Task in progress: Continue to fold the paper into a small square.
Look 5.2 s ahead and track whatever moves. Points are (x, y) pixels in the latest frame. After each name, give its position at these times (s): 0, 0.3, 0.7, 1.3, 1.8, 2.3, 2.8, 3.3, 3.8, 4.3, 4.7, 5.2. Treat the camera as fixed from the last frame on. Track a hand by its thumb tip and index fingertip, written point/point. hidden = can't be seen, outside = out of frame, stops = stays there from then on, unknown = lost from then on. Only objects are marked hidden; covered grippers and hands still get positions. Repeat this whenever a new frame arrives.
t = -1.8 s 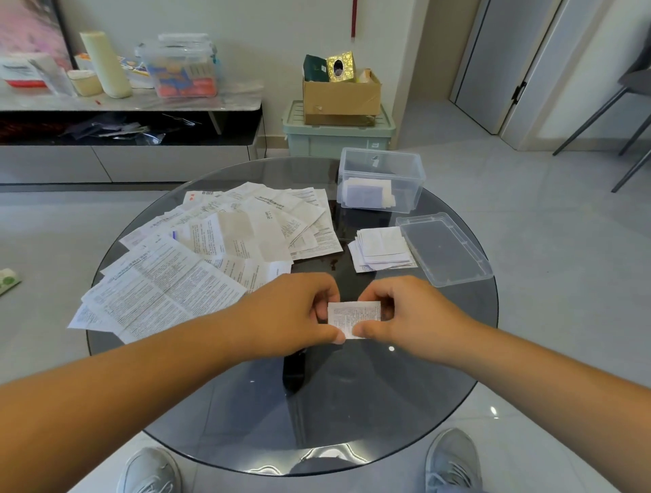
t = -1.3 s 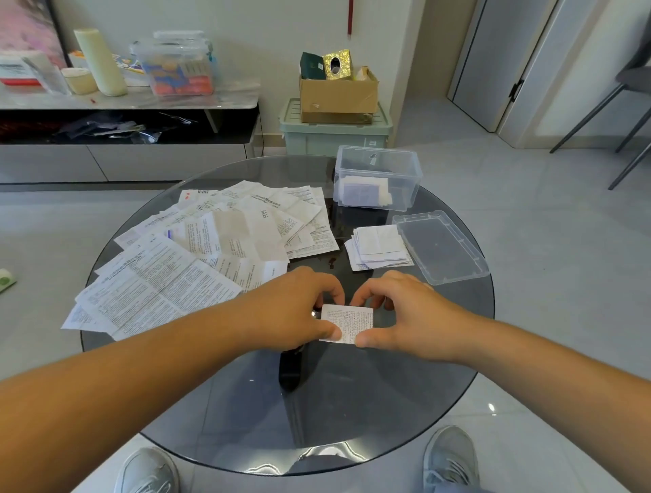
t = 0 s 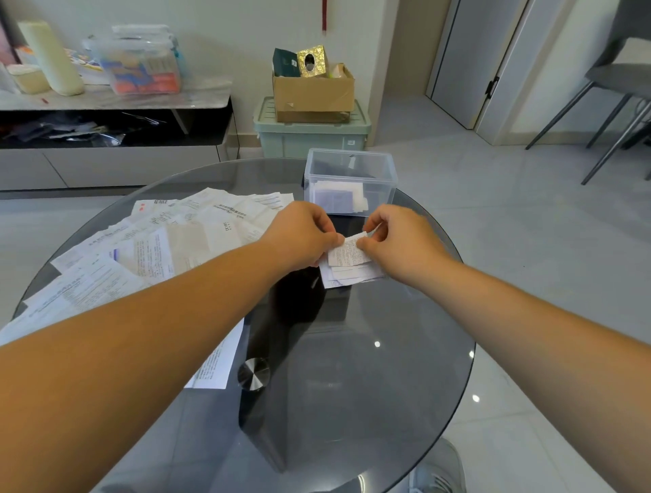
printed leaflet with round blue logo: (86, 295) (86, 295) (86, 295) (86, 295) (76, 343) (216, 399) (257, 396) (262, 392) (279, 351) (285, 355) (287, 357) (284, 364)
left hand: (343, 235)/(332, 238) (343, 235)/(324, 231) (320, 231)/(296, 228) (137, 344)/(126, 326) (150, 358)/(145, 312) (273, 446)/(270, 327) (319, 449)/(321, 344) (306, 375)/(296, 375) (271, 329)/(253, 327) (286, 344)/(296, 311) (301, 342)/(301, 303) (312, 330)/(290, 325)
right hand: (359, 239)/(365, 232) (362, 237)/(365, 228) (363, 223)/(364, 219) (194, 327)/(197, 318) (166, 315)/(176, 298) (305, 336)/(301, 346) (341, 338)/(330, 362) (325, 407)/(324, 378) (310, 330)/(336, 284) (304, 354)/(306, 311) (329, 349)/(313, 319) (328, 343)/(328, 283)

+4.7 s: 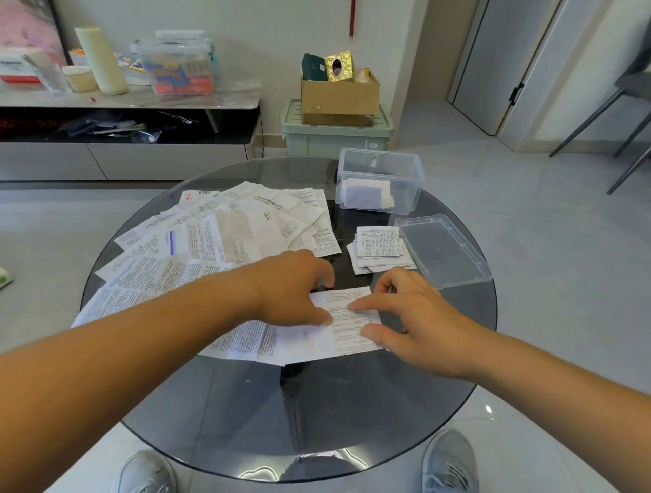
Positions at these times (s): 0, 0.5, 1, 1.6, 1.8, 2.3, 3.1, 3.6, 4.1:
printed leaflet with round blue logo: (328, 326) (326, 330) (330, 282) (343, 324) (342, 323) (344, 325) (345, 322) (346, 328) (380, 235)
left hand: (336, 318)/(334, 286) (346, 308)/(325, 303) (329, 270)/(319, 271) (319, 332)/(319, 309) (331, 342)/(332, 283) (332, 341)/(339, 312) (348, 322)/(338, 278) (352, 344)/(332, 307) (367, 221)/(357, 220)
right hand: (360, 326)/(346, 300) (361, 320)/(361, 267) (372, 264)/(365, 264) (352, 336)/(360, 315) (344, 342)/(352, 297) (360, 343)/(360, 287) (361, 314)/(368, 283) (350, 335)/(361, 301) (397, 221)/(399, 208)

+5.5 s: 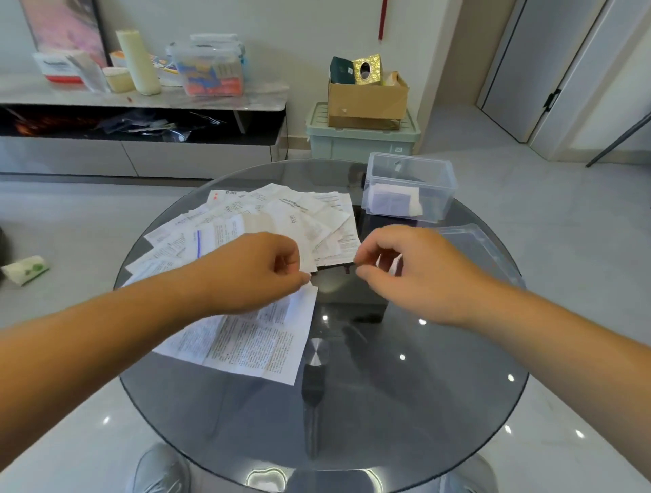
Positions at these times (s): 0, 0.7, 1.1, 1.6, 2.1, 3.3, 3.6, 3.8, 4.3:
long densely printed leaflet: (229, 330) (207, 325) (279, 353) (274, 342) (287, 332) (297, 330) (300, 332) (300, 336) (314, 331)
left hand: (309, 274)/(288, 282) (293, 402)/(288, 319) (336, 456)/(335, 386) (304, 408)/(293, 402) (265, 297)/(268, 295) (294, 339)/(285, 306) (293, 345)/(282, 292) (295, 325)/(279, 293) (290, 320)/(297, 310)
right hand: (360, 268)/(356, 269) (307, 306)/(311, 333) (376, 326)/(365, 356) (394, 260)/(341, 303) (348, 324)/(330, 317) (328, 360)/(311, 313) (347, 363)/(336, 316) (348, 363)/(334, 318) (347, 335)/(342, 290)

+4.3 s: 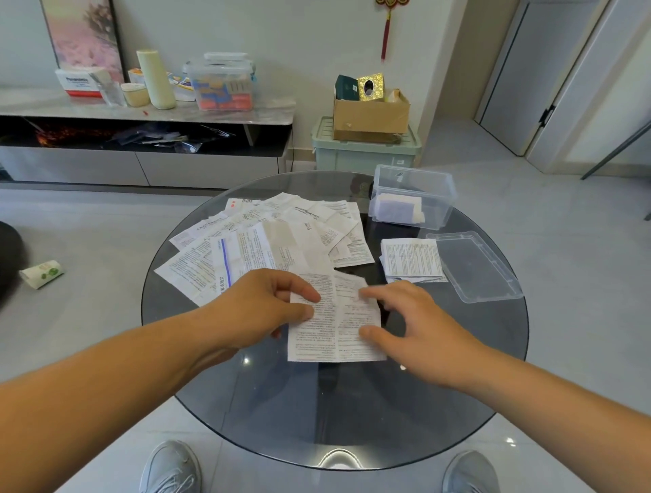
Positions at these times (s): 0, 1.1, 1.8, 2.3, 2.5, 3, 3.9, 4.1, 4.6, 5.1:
long densely printed leaflet: (335, 318) (351, 335) (344, 334) (346, 337) (348, 338) (346, 340) (365, 311) (363, 310) (359, 305) (375, 286)
left hand: (308, 314)/(314, 305) (341, 348)/(322, 333) (343, 346)/(338, 316) (308, 353)/(333, 319) (316, 334)/(333, 322) (359, 346)/(350, 298) (356, 297)/(360, 303) (350, 302)/(356, 302) (349, 288)/(342, 276) (367, 307)/(361, 231)
right hand: (359, 327)/(354, 289) (355, 351)/(371, 290) (338, 345)/(348, 303) (379, 348)/(377, 297) (380, 350)/(374, 295) (362, 339)/(369, 292) (381, 295)/(387, 283) (382, 306)/(380, 295) (399, 303)/(380, 292) (385, 292)/(385, 250)

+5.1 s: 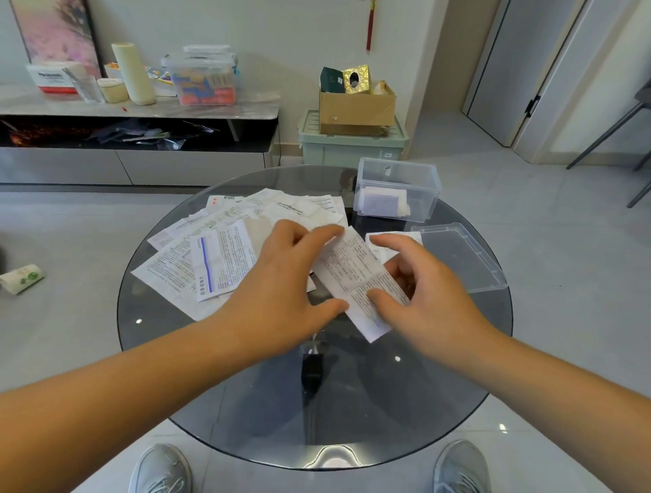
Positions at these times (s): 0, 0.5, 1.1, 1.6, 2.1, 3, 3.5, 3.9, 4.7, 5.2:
long densely printed leaflet: (356, 282) (366, 300) (344, 321) (341, 310) (341, 315) (341, 311) (361, 274) (397, 239) (389, 258) (390, 257)
left hand: (348, 304)/(341, 225) (352, 306)/(359, 297) (339, 343)/(325, 344) (338, 325)/(314, 301) (330, 327)/(319, 322) (341, 308)/(326, 296) (353, 274)/(338, 254) (388, 236)/(379, 215) (385, 262)/(377, 243) (389, 261)/(381, 241)
right hand: (367, 287)/(365, 244) (359, 307)/(356, 278) (357, 347)/(353, 342) (337, 322)/(349, 282) (355, 330)/(360, 283) (341, 309)/(349, 292) (366, 271)/(370, 256) (402, 236)/(407, 220) (400, 257)/(389, 249) (400, 252)/(387, 250)

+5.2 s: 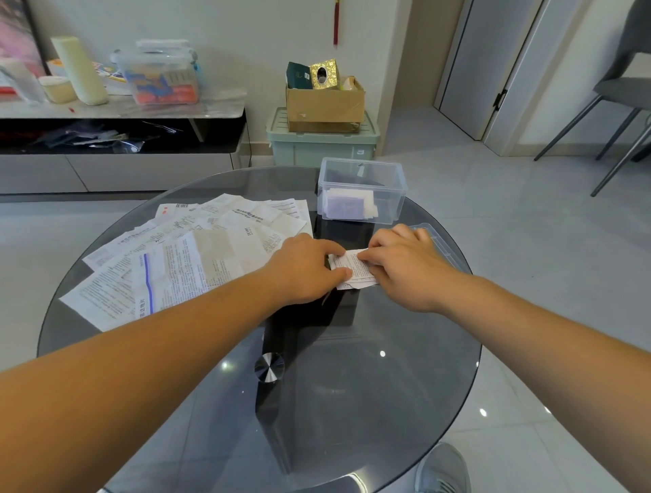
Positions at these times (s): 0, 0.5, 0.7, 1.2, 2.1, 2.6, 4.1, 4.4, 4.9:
printed leaflet with blue stripe: (201, 264) (201, 264) (201, 264) (201, 264) (215, 330) (222, 371) (263, 370) (267, 369) (275, 369)
left hand: (353, 270)/(346, 247) (351, 247)/(339, 213) (350, 246)/(334, 215) (260, 249)/(250, 255) (217, 351)/(230, 318) (236, 317)/(230, 292) (249, 381)/(245, 359) (259, 393)/(271, 314) (267, 409)/(272, 350)
right hand: (364, 260)/(352, 257) (371, 238)/(364, 224) (370, 242)/(366, 228) (348, 252)/(349, 247) (234, 351)/(239, 310) (258, 399)/(251, 338) (317, 381)/(300, 362) (304, 392)/(319, 286) (294, 400)/(309, 324)

